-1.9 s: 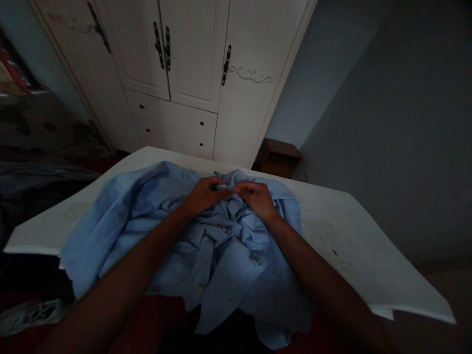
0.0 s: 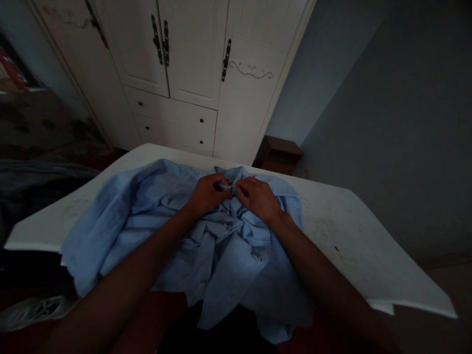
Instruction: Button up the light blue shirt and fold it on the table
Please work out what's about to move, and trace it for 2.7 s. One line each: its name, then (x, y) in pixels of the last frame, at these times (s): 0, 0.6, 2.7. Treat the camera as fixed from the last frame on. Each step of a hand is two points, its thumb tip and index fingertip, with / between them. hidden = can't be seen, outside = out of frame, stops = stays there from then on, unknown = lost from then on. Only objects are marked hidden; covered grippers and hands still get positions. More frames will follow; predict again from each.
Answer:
left hand: (233, 191)/(229, 190) (231, 187)/(225, 185) (181, 155)/(176, 162)
right hand: (238, 189)/(235, 192) (237, 188)/(235, 187) (280, 174)/(284, 175)

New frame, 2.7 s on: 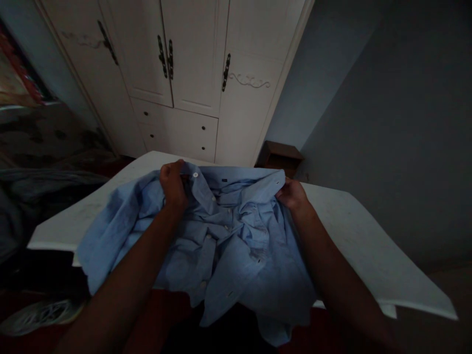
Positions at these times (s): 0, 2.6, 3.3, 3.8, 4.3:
light blue button-up shirt: (214, 236) (213, 218) (189, 124) outside (195, 216)
left hand: (185, 162)/(180, 168) (154, 187)/(132, 150) (96, 74)/(101, 78) unknown
right hand: (277, 179)/(281, 179) (298, 190)/(299, 168) (293, 90)/(285, 92) (259, 53)/(256, 57) (249, 240)/(232, 201)

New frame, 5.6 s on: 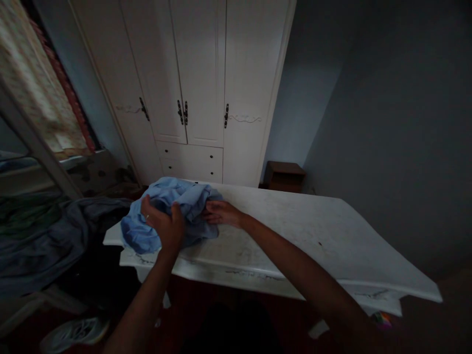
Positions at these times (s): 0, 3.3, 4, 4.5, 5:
light blue button-up shirt: (176, 202) (185, 198) (246, 221) (237, 237) (235, 241)
left hand: (176, 205)/(151, 195) (232, 164)/(225, 176) (239, 202)/(228, 190) (236, 203)/(226, 210) (233, 210)/(224, 209)
right hand: (204, 207)/(202, 207) (319, 235)/(319, 241) (347, 228)/(347, 234) (339, 223)/(340, 222) (319, 207)/(312, 197)

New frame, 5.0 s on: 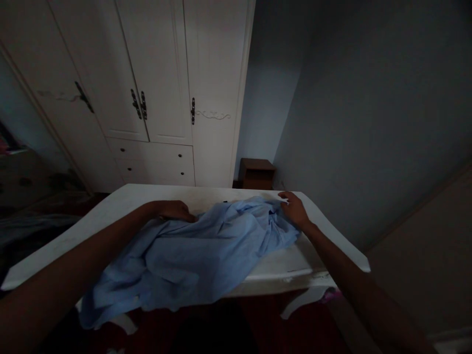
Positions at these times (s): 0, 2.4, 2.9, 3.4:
light blue button-up shirt: (203, 251) (205, 237) (184, 230) (206, 221)
right hand: (282, 205)/(277, 196) (291, 232)/(286, 225) (300, 207)/(304, 209) (336, 209)/(338, 207)

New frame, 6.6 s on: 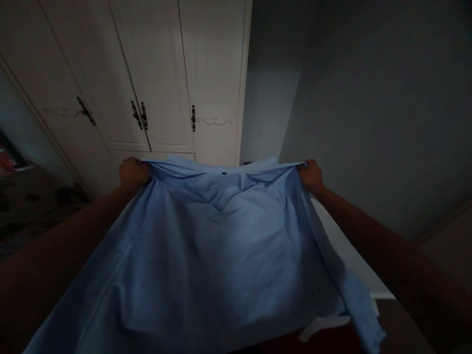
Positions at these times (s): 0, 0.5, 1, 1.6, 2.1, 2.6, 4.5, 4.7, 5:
light blue button-up shirt: (218, 251) (213, 267) (206, 269) (216, 283) (219, 273) (213, 271) (222, 264) stops
right hand: (298, 167)/(299, 167) (291, 214)/(293, 219) (268, 186)/(271, 187) (246, 244)/(243, 236) (257, 220)/(253, 214) unknown

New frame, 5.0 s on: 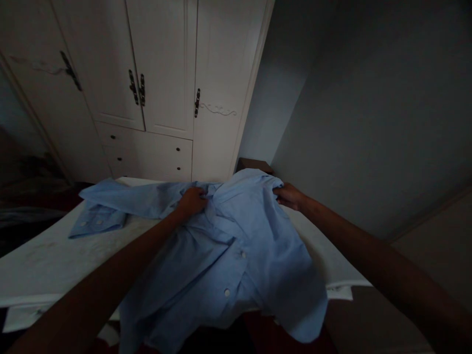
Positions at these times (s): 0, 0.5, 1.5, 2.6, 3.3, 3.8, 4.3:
left hand: (206, 201)/(207, 198) (193, 193)/(194, 191) (196, 180)/(194, 175) (195, 172)/(199, 171) (205, 187)/(203, 180) (187, 195)/(185, 188) (136, 295)/(119, 290)
right hand: (266, 194)/(268, 190) (319, 158)/(312, 156) (227, 197)/(213, 182) (232, 211)/(220, 214) (230, 188)/(223, 177) (243, 219)/(238, 213) (284, 258)/(283, 247)

